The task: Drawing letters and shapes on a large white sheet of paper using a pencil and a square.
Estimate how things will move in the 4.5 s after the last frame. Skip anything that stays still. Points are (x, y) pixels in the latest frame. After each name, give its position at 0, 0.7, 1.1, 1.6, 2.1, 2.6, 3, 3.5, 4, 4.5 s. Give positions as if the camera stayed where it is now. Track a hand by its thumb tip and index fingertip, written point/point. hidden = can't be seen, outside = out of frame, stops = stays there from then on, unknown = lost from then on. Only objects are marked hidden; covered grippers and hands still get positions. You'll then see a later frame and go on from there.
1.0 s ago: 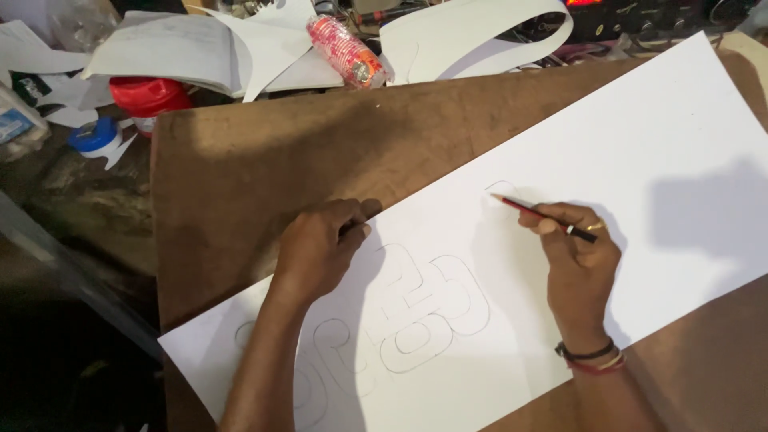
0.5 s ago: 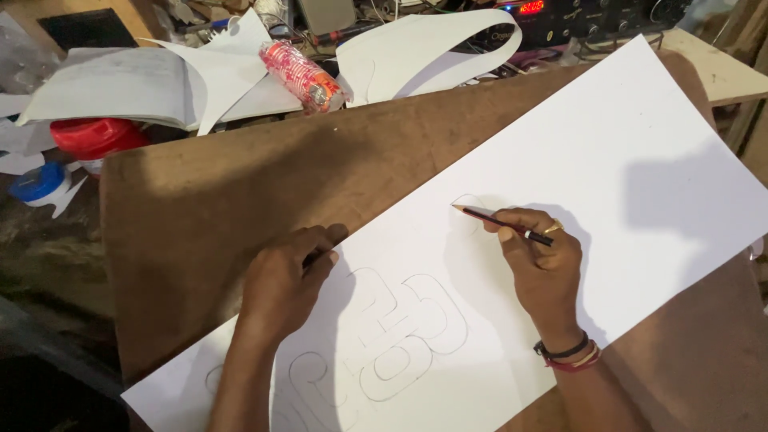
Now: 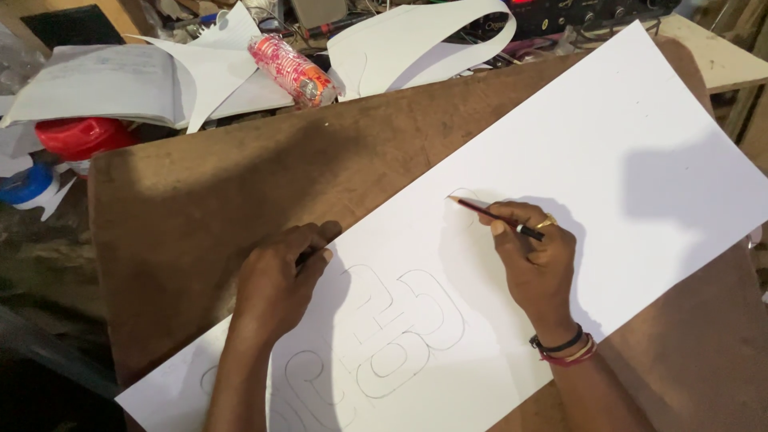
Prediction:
red and black pencil: (496, 217) (501, 216) (506, 216) (514, 216) (521, 219) (528, 229) (547, 273) (546, 321) (519, 327) outside
large white sheet with pencil lettering: (449, 299) (449, 299) (449, 299) (449, 299) (449, 299) (449, 299) (449, 299) (441, 301) (428, 272) (447, 290)
left hand: (325, 253)/(322, 250) (326, 254)/(323, 254) (326, 256)/(321, 257) (325, 254)/(325, 254) (326, 255)/(325, 252) (327, 256)/(324, 257) (330, 258)/(321, 259) (329, 241)/(321, 235) (329, 200)/(316, 195) (325, 227)/(339, 204)
right hand: (491, 225)/(489, 213) (499, 220)/(496, 211) (506, 219)/(502, 211) (515, 218)/(512, 210) (521, 223)/(520, 215) (528, 233)/(526, 223) (549, 281)/(545, 265) (549, 331)/(542, 313) (515, 342)/(504, 321) outside

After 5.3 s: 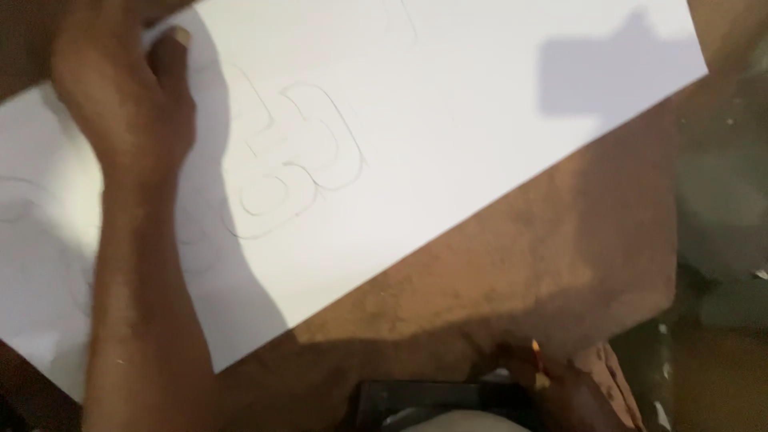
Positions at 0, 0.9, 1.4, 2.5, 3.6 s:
red and black pencil: (539, 366) (579, 252) (675, 22) (538, 19) (494, 43)
steel ruler: hidden (479, 323) (455, 175) (189, 185) (183, 180)
left hand: (171, 38)/(161, 19) (187, 24)/outside (190, 41)/(166, 15) (222, 189)/(236, 145) (225, 191)/(231, 146)
right hand: (501, 387)/(493, 372) (547, 283)/(546, 279) (614, 41)/(610, 42) (458, 51)/outside (480, 72)/(482, 9)

